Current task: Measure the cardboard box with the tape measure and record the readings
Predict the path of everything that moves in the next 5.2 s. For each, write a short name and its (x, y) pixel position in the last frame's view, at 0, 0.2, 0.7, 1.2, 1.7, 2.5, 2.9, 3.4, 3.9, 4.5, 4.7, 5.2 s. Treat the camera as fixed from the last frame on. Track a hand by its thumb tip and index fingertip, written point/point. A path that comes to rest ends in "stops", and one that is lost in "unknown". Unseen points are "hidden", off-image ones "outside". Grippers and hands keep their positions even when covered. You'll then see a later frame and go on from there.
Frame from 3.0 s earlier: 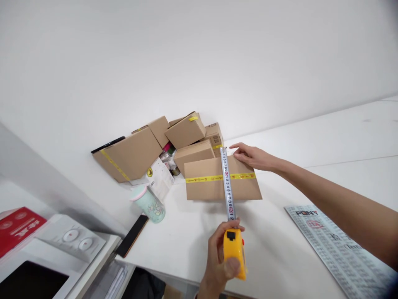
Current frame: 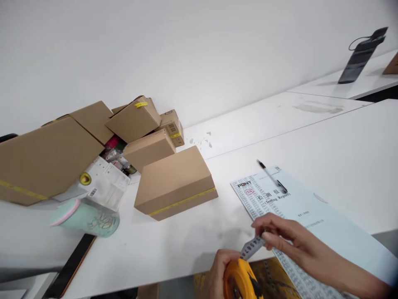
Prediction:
yellow tape measure: hidden (247, 276) (174, 182) (172, 162) stops
black and white pen: (272, 177) (272, 177) (272, 174) (274, 160) (284, 156) (276, 158) stops
right hand: (262, 232)/(252, 229) (256, 239)/(244, 236) (263, 170)/(263, 166) (267, 157)/(266, 156) (257, 162)/(258, 169) (256, 168)/(264, 173) stops

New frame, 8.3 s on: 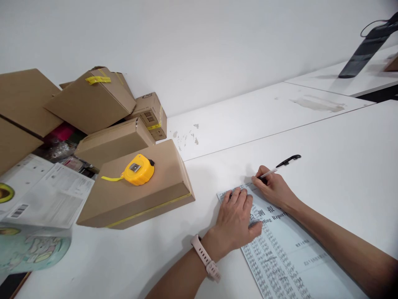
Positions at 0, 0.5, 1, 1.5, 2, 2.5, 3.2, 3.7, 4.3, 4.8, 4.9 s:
cardboard box with yellow tape stripe: (140, 189) (140, 189) (140, 189) (140, 189) (140, 189) (140, 189) (142, 192) (143, 190) (144, 191) (159, 227) (160, 230)
yellow tape measure: (138, 170) (138, 170) (141, 170) (139, 178) (105, 189) (67, 192) (70, 196) (81, 189) (74, 216) (65, 250) (66, 250)
black and white pen: (277, 169) (290, 206) hidden hidden hidden hidden hidden hidden hidden hidden hidden
left hand: (264, 223)/(253, 197) (263, 223)/(257, 200) (140, 182)/(120, 163) (106, 183)/(139, 173) (43, 197)/(91, 187) (37, 188)/(61, 182) (45, 193)/(65, 187) (54, 186)/(71, 181) unknown
right hand: (251, 177)/(259, 182) (270, 178)/(251, 170) (260, 173)/(252, 168) (222, 165)/(212, 167) (113, 169)/(135, 186) (165, 152)/(179, 161) (165, 158)/(174, 160) (166, 158)/(168, 159) (166, 158)/(168, 161) (185, 179)/(185, 169) (184, 177)/(183, 165)

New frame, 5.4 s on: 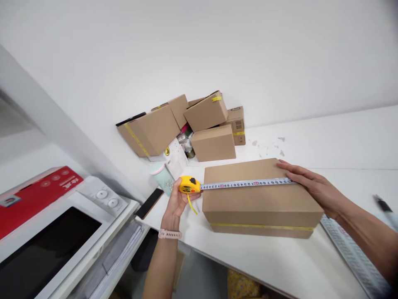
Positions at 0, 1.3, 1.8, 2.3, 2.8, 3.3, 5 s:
yellow tape measure: (190, 185) (257, 292) (307, 277) (302, 278) (303, 281) (302, 281) hidden
left hand: (183, 177)/(192, 179) outside/(265, 284) (302, 284)/(303, 261) (305, 286)/(298, 261) (317, 298)/(300, 263) outside/(298, 264) unknown
right hand: (285, 172)/(277, 166) (286, 161)/(297, 169) (242, 156)/(250, 161) (244, 158)/(254, 163) (244, 159)/(255, 164) (245, 159)/(255, 164) (356, 221)/(331, 204)

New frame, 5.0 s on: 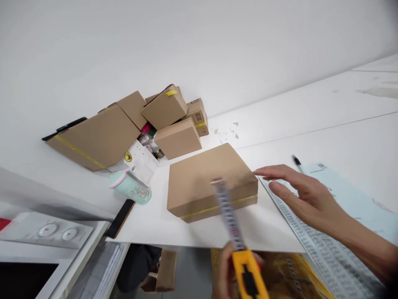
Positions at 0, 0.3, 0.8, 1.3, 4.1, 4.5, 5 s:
cardboard box with yellow tape stripe: (210, 183) (212, 183) (217, 175) (215, 167) (201, 172) stops
yellow tape measure: hidden (172, 239) (161, 197) (223, 214) (218, 235) (189, 167) (186, 163)
black and white pen: (298, 164) (298, 164) (298, 164) (298, 164) (298, 164) (303, 175) (342, 155)
right hand: (270, 182)/(257, 173) (257, 183)/(252, 163) (237, 136)/(240, 144) (230, 132)/(214, 127) (318, 169)/(316, 174) (300, 165)/(289, 164) (314, 146)/(312, 151)

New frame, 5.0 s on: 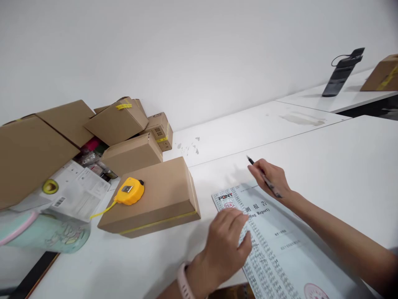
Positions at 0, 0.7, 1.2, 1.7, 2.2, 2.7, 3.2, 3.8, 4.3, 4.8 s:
black and white pen: (264, 178) (258, 171) stops
left hand: (242, 231)/(243, 214) (264, 225)/(246, 196) stops
right hand: (248, 167)/(249, 171) (237, 179)/(244, 184) (238, 181)/(247, 185) stops

